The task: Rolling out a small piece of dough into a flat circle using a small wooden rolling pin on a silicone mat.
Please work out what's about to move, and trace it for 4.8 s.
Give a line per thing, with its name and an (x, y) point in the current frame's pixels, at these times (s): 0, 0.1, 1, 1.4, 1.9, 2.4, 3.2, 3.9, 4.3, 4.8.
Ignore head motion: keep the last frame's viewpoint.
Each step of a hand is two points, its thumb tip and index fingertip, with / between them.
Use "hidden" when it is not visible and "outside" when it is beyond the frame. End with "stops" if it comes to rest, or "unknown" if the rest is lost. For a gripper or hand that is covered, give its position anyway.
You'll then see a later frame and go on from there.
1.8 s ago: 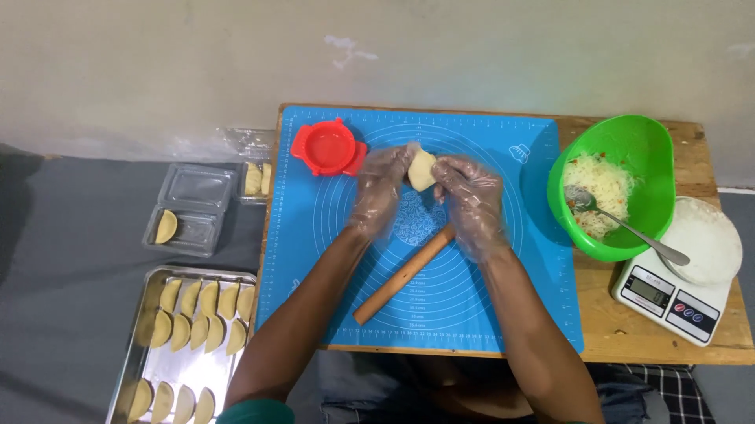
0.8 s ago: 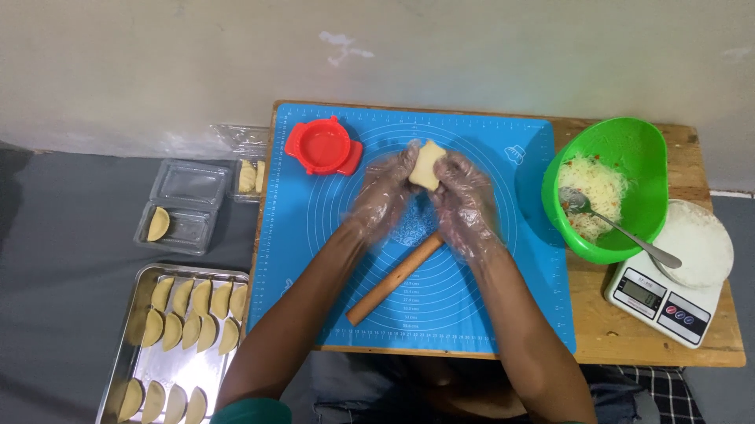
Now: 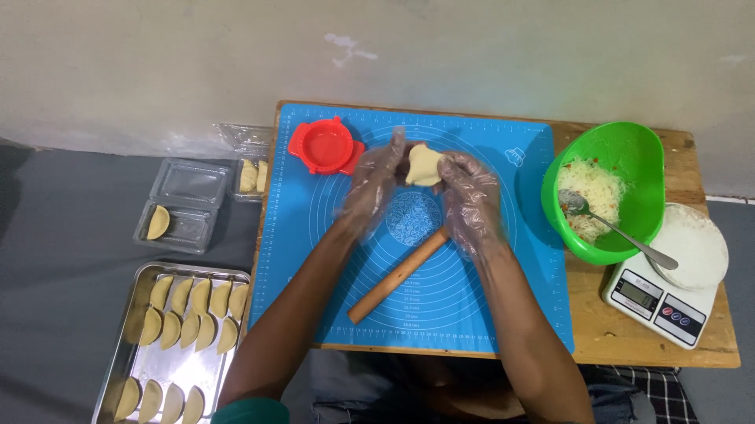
left hand: (406, 127)/(429, 143) (426, 148)/(424, 153) (407, 135)/(415, 154) (423, 138)/(423, 162) (433, 147)/(428, 159) (408, 149)/(417, 148) (418, 150)/(418, 152) (421, 148)/(414, 146) (423, 152)/(412, 135) (425, 159)/(432, 142)
right hand: (439, 162)/(438, 156) (440, 155)/(441, 148) (438, 158)/(443, 153) (435, 161)/(434, 159) (436, 156)/(442, 141) (433, 158)/(434, 153) (421, 164)/(436, 147) (431, 157)/(440, 154) (421, 170)/(449, 142) (434, 167)/(454, 156)

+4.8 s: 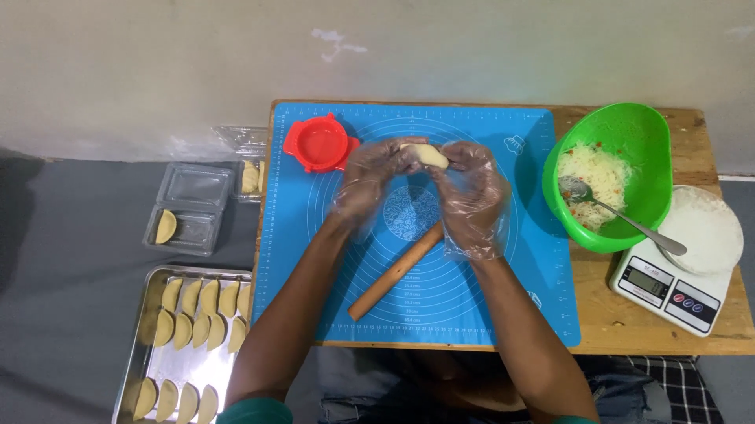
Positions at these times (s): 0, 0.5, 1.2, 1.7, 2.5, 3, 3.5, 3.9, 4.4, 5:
small pale dough piece: (429, 155) (418, 151) (423, 154) (417, 154) (415, 154) (420, 162) (418, 166) (435, 158) (415, 159) (415, 158)
left hand: (417, 152)/(424, 134) (406, 146)/(410, 126) (418, 156)/(420, 137) (414, 140)/(413, 138) (412, 140)/(414, 138) (416, 143)/(415, 137) (415, 148)/(420, 146) (428, 153)/(434, 150) (410, 154)/(410, 150) (414, 147)/(420, 150)
right hand: (427, 159)/(447, 147) (430, 154)/(438, 148) (413, 166)/(440, 129) (404, 172)/(426, 141) (410, 163)/(433, 139) (405, 166)/(428, 144) (406, 174)/(418, 148) (423, 167)/(439, 149) (405, 173)/(425, 144) (409, 167)/(422, 150)

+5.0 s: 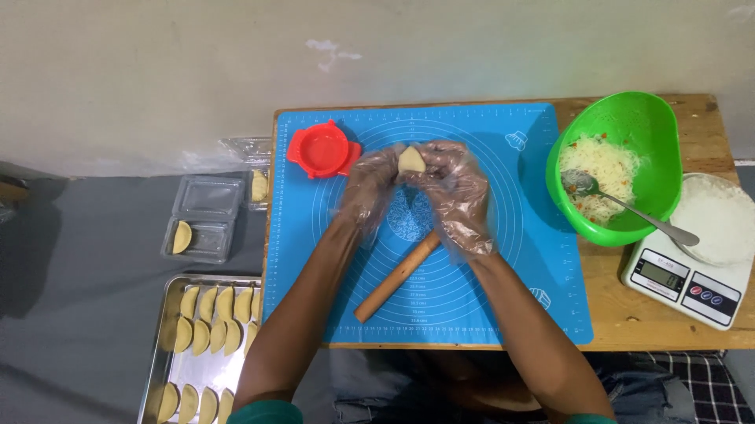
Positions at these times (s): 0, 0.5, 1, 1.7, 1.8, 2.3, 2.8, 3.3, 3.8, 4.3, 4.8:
left hand: (410, 150)/(416, 154) (408, 141)/(418, 132) (421, 158)/(418, 154) (406, 143)/(409, 150) (415, 151)/(418, 152) (399, 145)/(403, 155) (415, 147)/(423, 147) (406, 146)/(406, 143) (412, 152)/(427, 151) (406, 151)/(415, 155) (403, 146)/(414, 160)
right hand: (405, 170)/(417, 153) (400, 170)/(416, 153) (405, 178)/(420, 162) (404, 176)/(417, 156) (407, 172)/(425, 153) (392, 179)/(413, 156) (405, 171)/(433, 164) (382, 186)/(423, 136) (390, 182)/(415, 154) (386, 188)/(411, 138) (395, 169)/(423, 149)

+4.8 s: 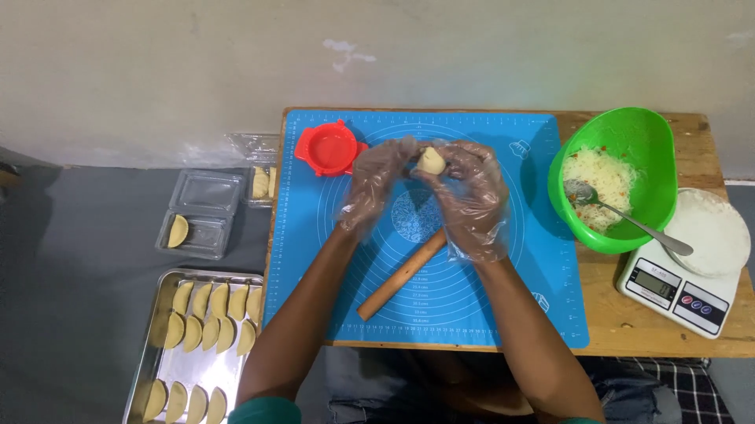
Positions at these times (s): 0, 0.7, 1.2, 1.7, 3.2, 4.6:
left hand: (417, 144)/(426, 159) (421, 150)/(418, 139) (431, 154)/(436, 147) (422, 143)/(427, 153) (416, 149)/(420, 140) (422, 150)/(431, 150)
right hand: (408, 167)/(437, 147) (416, 163)/(434, 151) (419, 160)/(439, 142) (427, 166)/(432, 152) (417, 165)/(434, 171) (407, 167)/(436, 146)

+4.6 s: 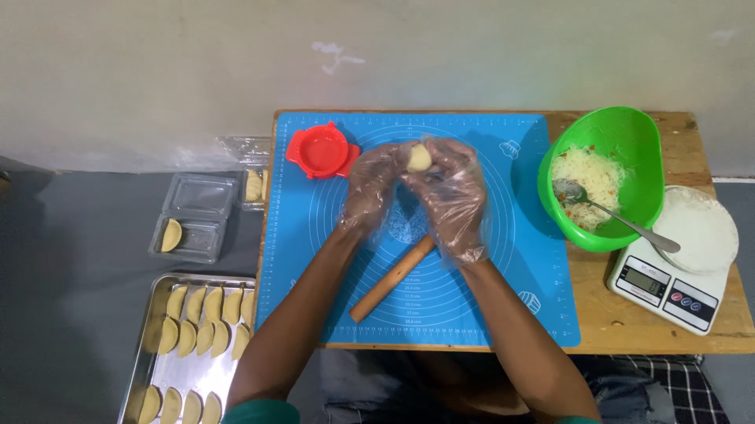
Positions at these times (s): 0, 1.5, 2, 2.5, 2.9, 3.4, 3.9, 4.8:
small pale dough piece: (418, 158) (416, 167) (421, 162) (419, 174) (416, 175) (418, 181) (419, 181) (413, 213)
left hand: (414, 151)/(422, 151) (415, 146)/(418, 145) (432, 156)/(434, 150) (421, 169)/(424, 142) (425, 172)/(424, 144) (425, 187)/(431, 154) (421, 181)/(422, 147) (393, 150)/(391, 141)
right hand: (398, 168)/(426, 147) (402, 174)/(425, 155) (416, 164)/(427, 157) (408, 183)/(416, 160) (405, 185)/(413, 155) (405, 185)/(410, 159) (406, 182)/(411, 163) (411, 225)/(408, 213)

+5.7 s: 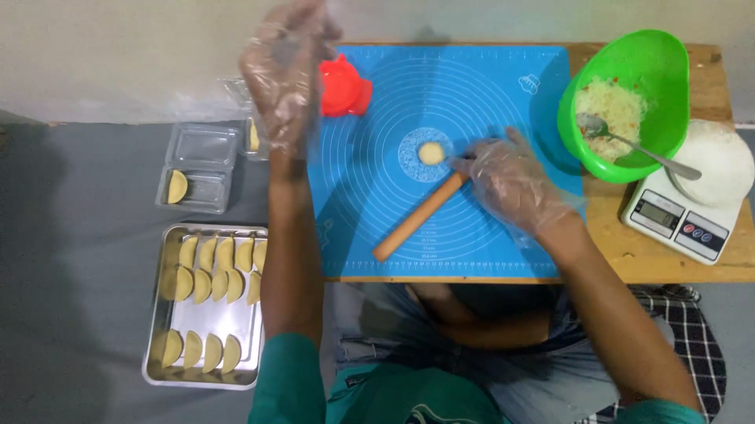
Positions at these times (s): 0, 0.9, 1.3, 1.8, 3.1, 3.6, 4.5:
small pale dough piece: (431, 153) (431, 153) (431, 153) (431, 153) (431, 153) (431, 153) (435, 123)
small wooden rolling pin: (427, 210) (441, 154) (432, 148) (430, 153) (428, 188) (427, 163) (426, 117)
left hand: (277, 35)/(317, 4) (429, 141)/(426, 121) (423, 133)/(420, 102) (421, 134)/(414, 97) (432, 187)/(410, 141) (428, 145)/(403, 105) (417, 107)/(426, 70)
right hand: (472, 176)/(454, 164) (471, 167)/(455, 134) (438, 127)/(444, 93) (447, 139)/(445, 108) (451, 199)/(452, 177) (441, 146)/(458, 106) (445, 86)/(445, 60)

